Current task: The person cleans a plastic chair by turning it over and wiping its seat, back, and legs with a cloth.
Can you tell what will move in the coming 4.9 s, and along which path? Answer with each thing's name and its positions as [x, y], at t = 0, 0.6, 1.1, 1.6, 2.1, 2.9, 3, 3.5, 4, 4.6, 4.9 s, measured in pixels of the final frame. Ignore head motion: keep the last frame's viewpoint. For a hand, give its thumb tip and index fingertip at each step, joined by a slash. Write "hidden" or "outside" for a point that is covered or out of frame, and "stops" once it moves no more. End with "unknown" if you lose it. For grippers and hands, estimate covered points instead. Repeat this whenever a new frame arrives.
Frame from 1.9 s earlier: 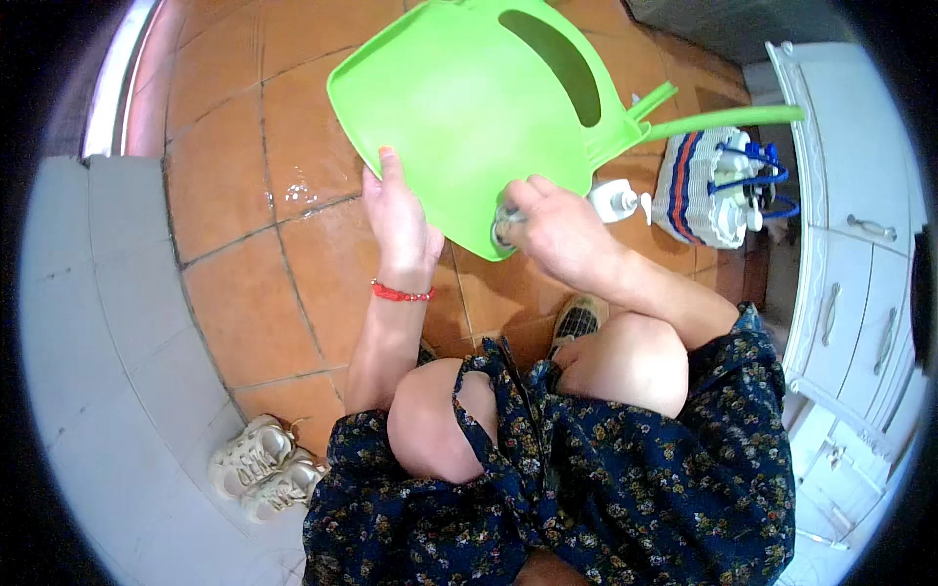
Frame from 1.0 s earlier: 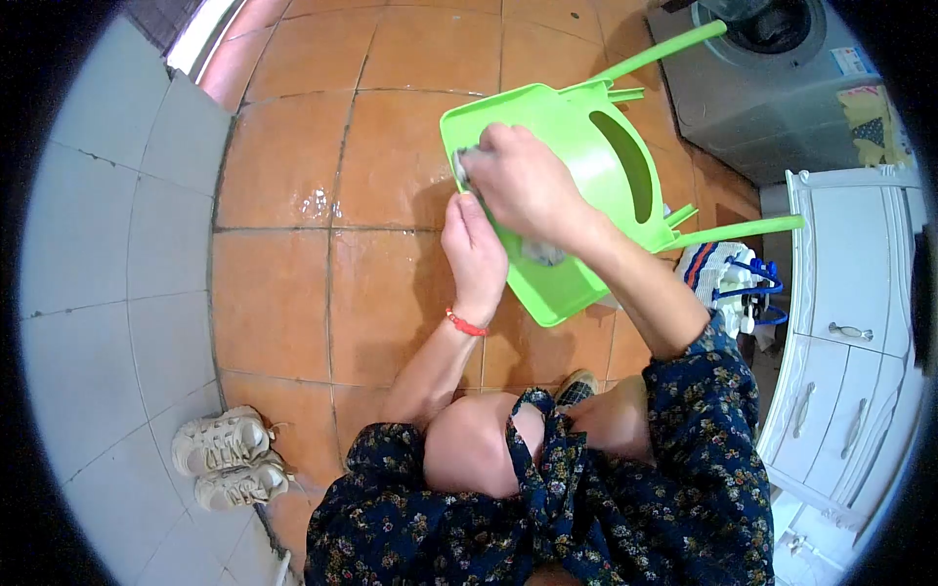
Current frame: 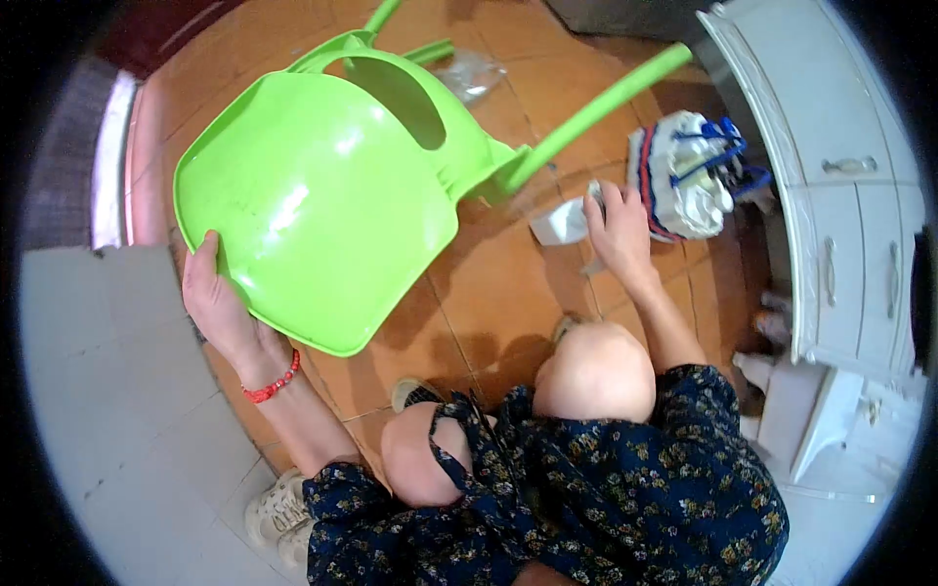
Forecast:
green plastic chair: [374, 168] [320, 181] [352, 218] [341, 235] [342, 244] [333, 240] [338, 239] [364, 252] [370, 266] stops
gray cleaning cloth: [598, 212] [579, 209] [623, 239] [520, 219] [280, 261] [260, 285] [269, 305] [328, 202] [325, 224] [305, 280] [323, 225]
left hand: [207, 232]/[225, 215] [187, 253]/[194, 233] [263, 281]/[267, 262] [274, 300]/[272, 277] [297, 315]/[269, 284] [312, 322]/[275, 287] [314, 326]/[277, 288] [331, 339]/[298, 280] [338, 337]/[305, 280] [352, 335]/[312, 285] [351, 334]/[311, 281]
right hand: [595, 200]/[603, 188] [574, 206]/[583, 185] [631, 205]/[636, 205] [506, 172]/[502, 147] [238, 259]/[248, 241] [266, 296]/[273, 281] [280, 313]/[273, 297] [310, 186]/[303, 140] [325, 234]/[305, 188] [298, 268]/[281, 252] [323, 206]/[310, 187]

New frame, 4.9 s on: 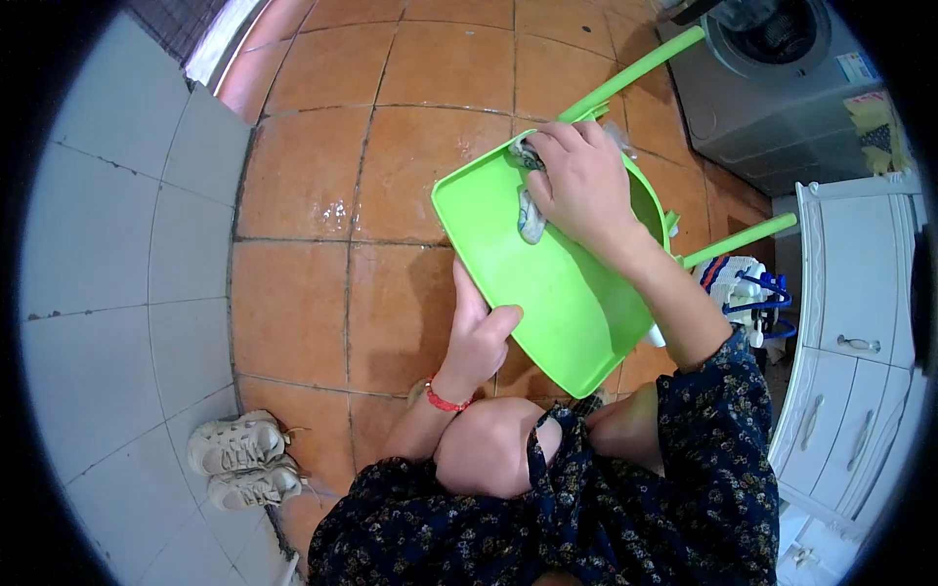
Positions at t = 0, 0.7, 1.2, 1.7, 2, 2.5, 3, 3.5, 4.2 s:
green plastic chair: [586, 249] [587, 236] [592, 230] [586, 219] [580, 215] [498, 166] [362, 79] [272, 88] [409, 173]
gray cleaning cloth: [529, 183] [471, 249] [494, 198] [512, 262] [613, 250] [714, 328] [708, 331] [682, 292] [677, 299]
left hand: [520, 304]/[490, 228] [517, 309]/[478, 225] [528, 309]/[486, 231] [513, 306]/[485, 229] [499, 274]/[489, 201] [341, 151]/[362, 102] outside [96, 156]/[114, 136] [312, 258]/[315, 229]
right hand: [544, 167]/[537, 141] [477, 237]/[454, 219] [488, 236]/[477, 218] [528, 300]/[511, 280] [641, 256]/[620, 228] [743, 325]/[738, 298] [721, 335]/[723, 310] [681, 294]/[692, 273] [675, 287]/[686, 278]

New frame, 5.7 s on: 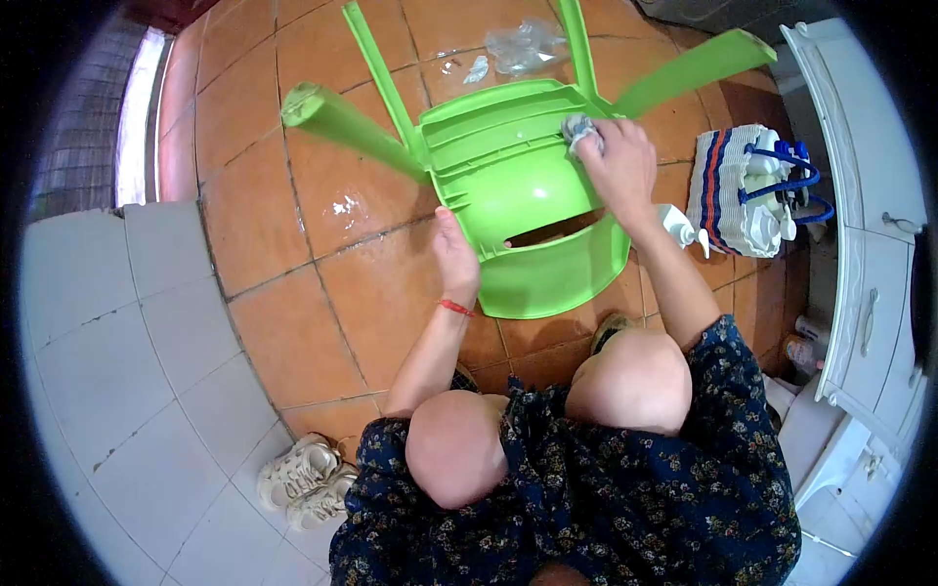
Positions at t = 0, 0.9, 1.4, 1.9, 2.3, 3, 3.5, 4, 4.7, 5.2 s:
green plastic chair: [520, 183] [523, 183] [528, 179] [539, 171] [527, 185] [519, 182] [511, 182] [521, 182] [526, 183] [465, 207]
gray cleaning cloth: [582, 135] [566, 155] [570, 187] [484, 163] [435, 158] [470, 80] [346, 52] [352, 32] [435, 94] [435, 51]
left hand: [436, 207]/[475, 205] [443, 203]/[486, 203] [438, 206]/[469, 200] [429, 198]/[458, 186] [436, 199]/[466, 195] [462, 198]/[467, 206] [464, 191]/[464, 208] [486, 181]/[482, 198] [492, 183]/[487, 201] [443, 164]/[421, 192]
right hand: [580, 139]/[591, 135] [568, 174]/[569, 145] [583, 223]/[573, 190] [488, 204]/[473, 180] [442, 158]/[440, 147] [479, 113]/[488, 64] [367, 132]/[336, 106] [421, 107]/[370, 90] [463, 153]/[463, 143] [445, 86]/[426, 71]

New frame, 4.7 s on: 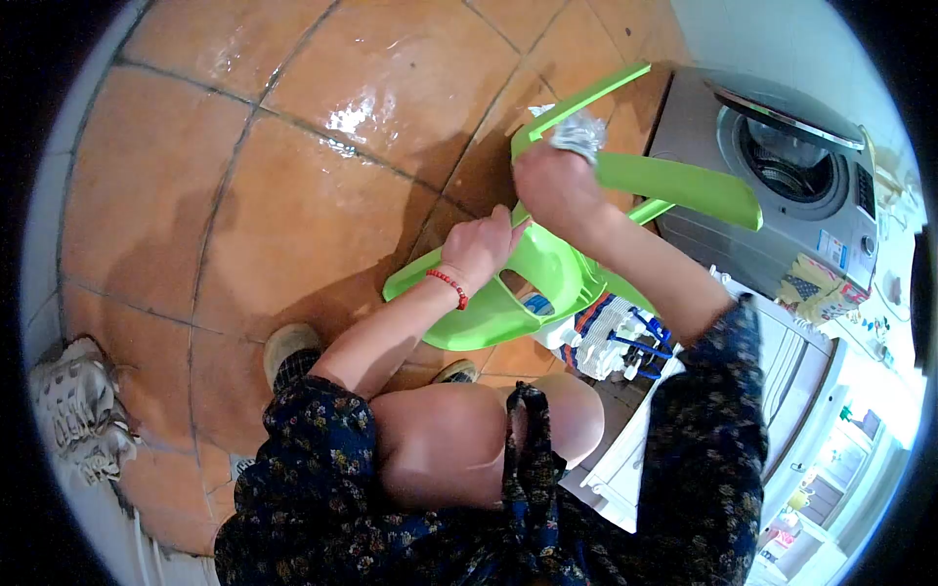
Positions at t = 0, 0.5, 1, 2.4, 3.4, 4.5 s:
green plastic chair: [550, 249] [541, 245] [622, 24] [548, 94] [584, 107] [575, 114]
gray cleaning cloth: [577, 138] [676, 178] [730, 197] [621, 78] [678, 249] [684, 245]
left hand: [525, 224]/[495, 226] [562, 202]/[518, 196] [662, 67]/[661, 86] [529, 150]/[521, 155] [535, 150]/[528, 165] [516, 156]/[525, 152]
right hand: [541, 189]/[541, 180] [653, 194]/[649, 166] [722, 212]/[754, 181] [616, 96]/[658, 76] [665, 263]/[712, 231] [681, 255]/[715, 237]

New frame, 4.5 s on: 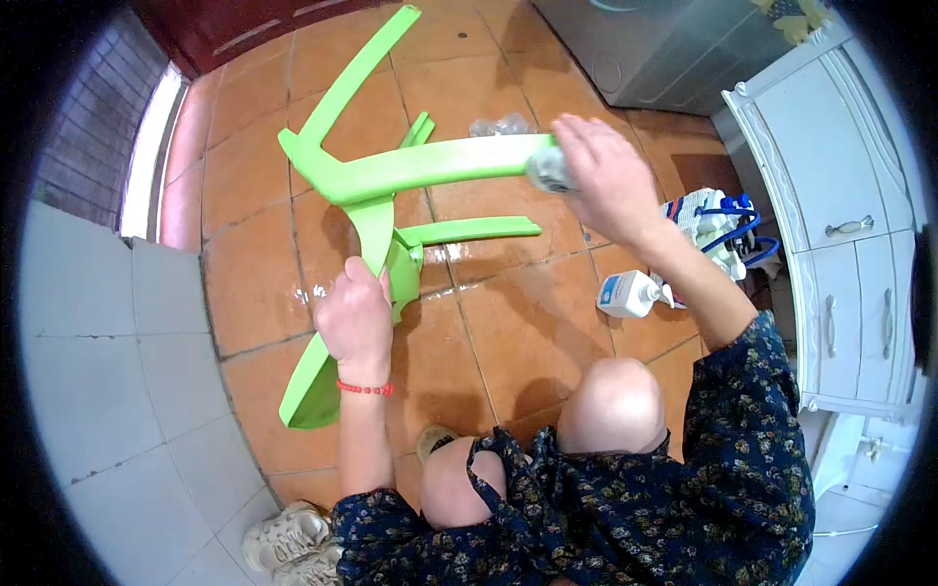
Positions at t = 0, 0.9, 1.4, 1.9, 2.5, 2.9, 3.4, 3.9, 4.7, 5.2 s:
green plastic chair: [378, 220] [381, 216] [397, 242] [330, 202] [421, 269] [390, 267] [398, 273] [402, 274] [393, 266] [400, 278]
gray cleaning cloth: [551, 167] [621, 173] [596, 218] [491, 272] [516, 222] [438, 239] [467, 259] [462, 261] [456, 255] [470, 269]
left hand: [381, 275]/[359, 285] [384, 276]/[364, 285] [401, 279]/[375, 297] [366, 240]/[362, 255] [380, 449]/[308, 413] [243, 449]/[210, 394] [277, 452]/[223, 409] [259, 503]/[237, 408] [276, 530]/[226, 414] [291, 490]/[238, 391]
right hand: [570, 171]/[561, 125] [635, 195]/[634, 126] [601, 247]/[589, 176] [485, 283]/[482, 242] [512, 218]/[526, 184] [451, 264]/[452, 241] [470, 239]/[470, 235] [461, 240]/[463, 235] [453, 231]/[467, 229] [470, 249]/[480, 244]

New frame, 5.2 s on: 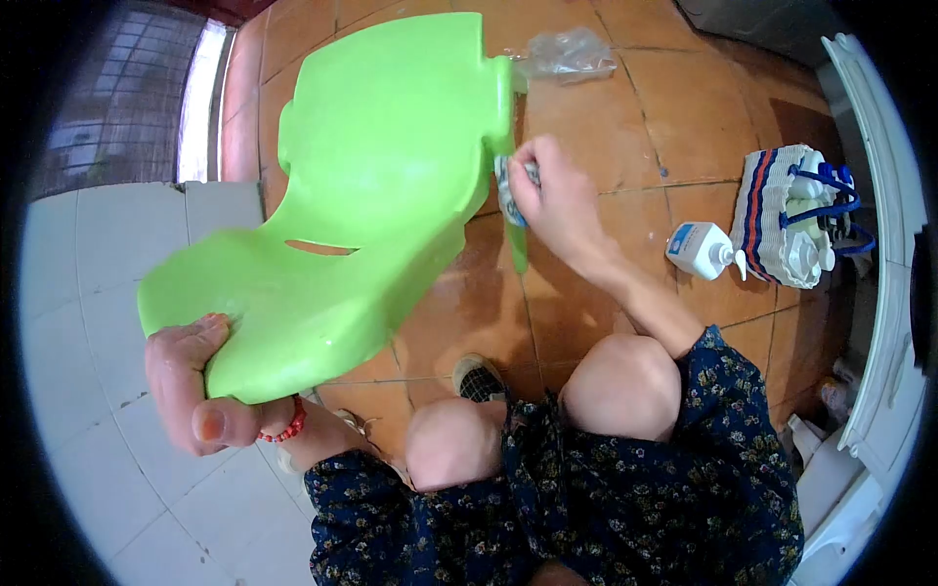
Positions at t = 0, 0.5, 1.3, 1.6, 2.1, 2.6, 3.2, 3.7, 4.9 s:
green plastic chair: [359, 205] [386, 197] [402, 195] [395, 191] [416, 193] [402, 185] [366, 155] [385, 91] [453, 100]
gray cleaning cloth: [513, 188] [496, 165] [503, 171] [504, 175] [505, 194] [472, 212] [548, 110] outside outside
left hand: [201, 428]/[216, 324] [203, 401]/[210, 339] [217, 404]/[214, 337] [216, 389]/[219, 336] [205, 397]/[222, 336] [221, 308]/[219, 333] [395, 247]/[268, 318] [479, 100]/[387, 132] [404, 215]/[400, 186]
right hand: [513, 165]/[526, 160] [508, 184]/[503, 153] [505, 150]/[512, 140] [509, 155]/[514, 145] [500, 176]/[502, 162] [481, 206]/[477, 188] [564, 78]/[535, 46] unknown

